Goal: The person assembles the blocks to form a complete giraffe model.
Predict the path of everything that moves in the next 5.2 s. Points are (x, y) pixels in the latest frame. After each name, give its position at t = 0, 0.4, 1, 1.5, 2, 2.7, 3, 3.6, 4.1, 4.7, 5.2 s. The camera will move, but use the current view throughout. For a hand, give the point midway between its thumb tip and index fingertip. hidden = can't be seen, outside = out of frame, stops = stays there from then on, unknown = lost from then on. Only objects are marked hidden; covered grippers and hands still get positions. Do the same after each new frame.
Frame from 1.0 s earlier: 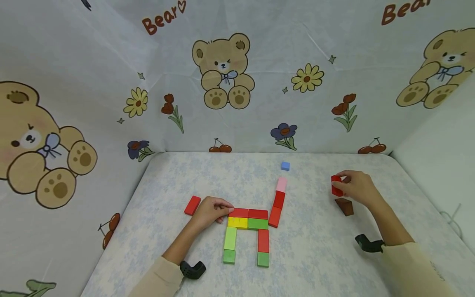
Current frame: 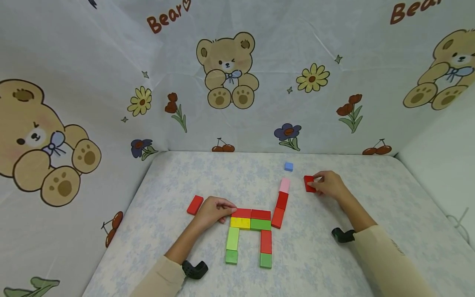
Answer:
dark red rectangular block: (310, 184) (304, 181) (295, 177) (293, 174) (292, 171) (291, 169) (291, 169) (291, 169) (289, 172) stops
right hand: (315, 181) (309, 180) (301, 175) (299, 172) (299, 170) (286, 179) (287, 180) (299, 166) (296, 169) stops

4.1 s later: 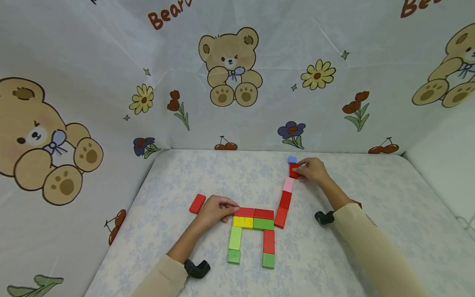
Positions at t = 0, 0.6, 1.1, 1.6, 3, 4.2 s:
right hand: (300, 168) (298, 169) (299, 169) (301, 164) (294, 160) (316, 156)

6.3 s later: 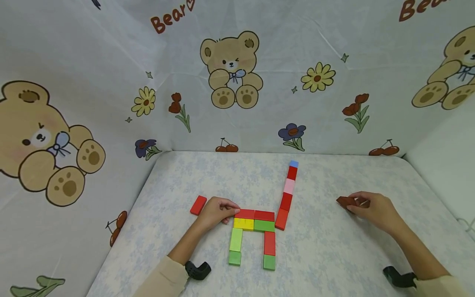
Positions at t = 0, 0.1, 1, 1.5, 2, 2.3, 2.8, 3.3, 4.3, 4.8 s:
brown trapezoid block: (346, 202) (343, 198) (312, 170) (306, 167) stops
right hand: (353, 204) (350, 200) (318, 172) (312, 168) (312, 168) (312, 167) (311, 166) (312, 166) (319, 169) (318, 179)

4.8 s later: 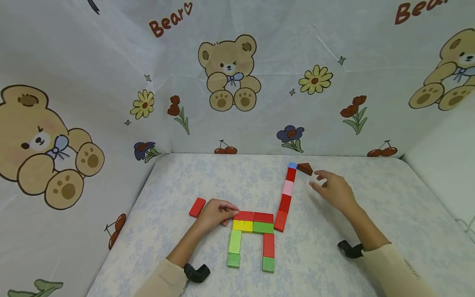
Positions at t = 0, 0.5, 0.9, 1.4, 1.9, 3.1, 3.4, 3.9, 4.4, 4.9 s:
bright red rectangular block: (197, 207) (197, 207) (197, 207) (197, 207) (197, 207) (197, 207) (197, 207) (198, 206) (203, 207) (210, 214)
left hand: (241, 213) (242, 214) (242, 214) (242, 213) (242, 213) (206, 194) (197, 198) (199, 210) (201, 213) (208, 218)
right hand: (316, 180) (299, 202) (282, 220) (274, 228) stops

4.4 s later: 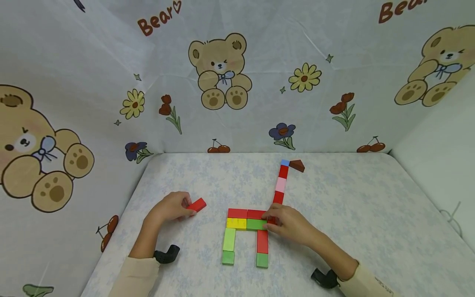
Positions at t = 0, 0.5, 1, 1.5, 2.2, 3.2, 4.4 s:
bright red rectangular block: (197, 206) (203, 213) (209, 214) (211, 214) (215, 218) stops
left hand: (194, 212) (202, 217) (210, 212) (213, 213) (217, 217) stops

